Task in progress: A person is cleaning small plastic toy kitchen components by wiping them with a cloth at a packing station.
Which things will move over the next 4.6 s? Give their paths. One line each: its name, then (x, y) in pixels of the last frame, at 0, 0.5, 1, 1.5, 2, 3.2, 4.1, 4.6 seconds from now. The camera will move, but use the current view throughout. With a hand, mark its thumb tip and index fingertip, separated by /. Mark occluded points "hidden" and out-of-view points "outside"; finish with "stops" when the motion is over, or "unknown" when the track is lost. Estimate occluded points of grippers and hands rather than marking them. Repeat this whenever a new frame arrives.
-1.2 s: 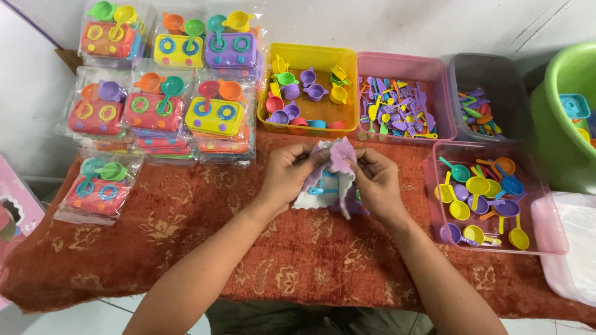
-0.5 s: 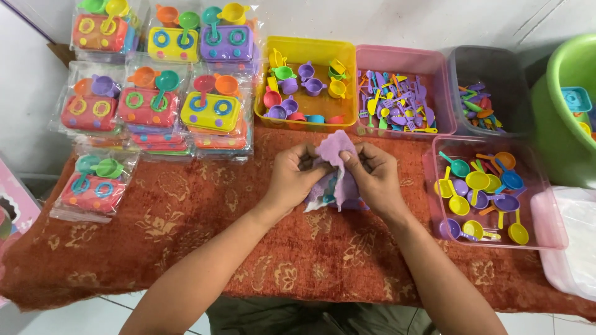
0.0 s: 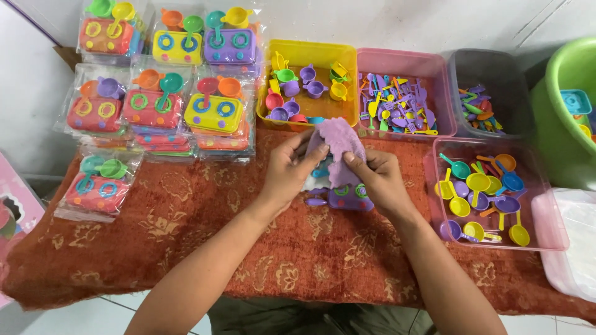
blue toy pan and utensils: (321, 171) (326, 174) (327, 176) (325, 170) (336, 159) hidden hidden (349, 141)
left hand: (329, 143)/(326, 129) (334, 155)/(325, 155) (341, 156)/(333, 156) (326, 149)/(322, 158) (339, 161)/(334, 149) (334, 150)/(327, 148) (338, 152)/(328, 163) (340, 158)/(337, 156)
right hand: (346, 154)/(346, 166) (343, 152)/(346, 155) (342, 153)/(344, 156) (343, 149)/(344, 153) (344, 155)/(352, 152) (348, 146)/(347, 159) (342, 161)/(352, 167) (350, 147)/(352, 144)

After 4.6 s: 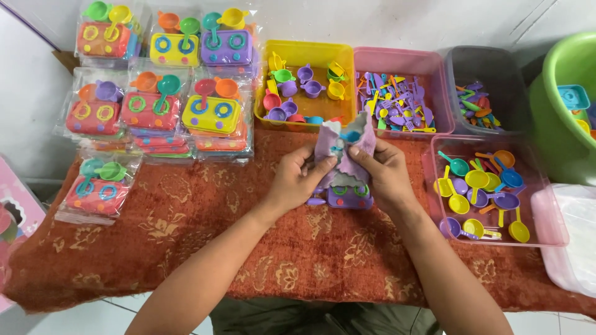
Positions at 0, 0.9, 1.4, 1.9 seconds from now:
purple and white cloth: (344, 154) (340, 157) (338, 166) (336, 171)
blue toy pan and utensils: (346, 140) (341, 145) (343, 148) (344, 178)
left hand: (337, 158)/(334, 156) (314, 150)/(324, 152) (330, 155)/(331, 145) (330, 156)/(332, 154)
right hand: (348, 146)/(350, 144) (347, 151)/(357, 149) (341, 159)/(349, 152) (346, 150)/(350, 157)

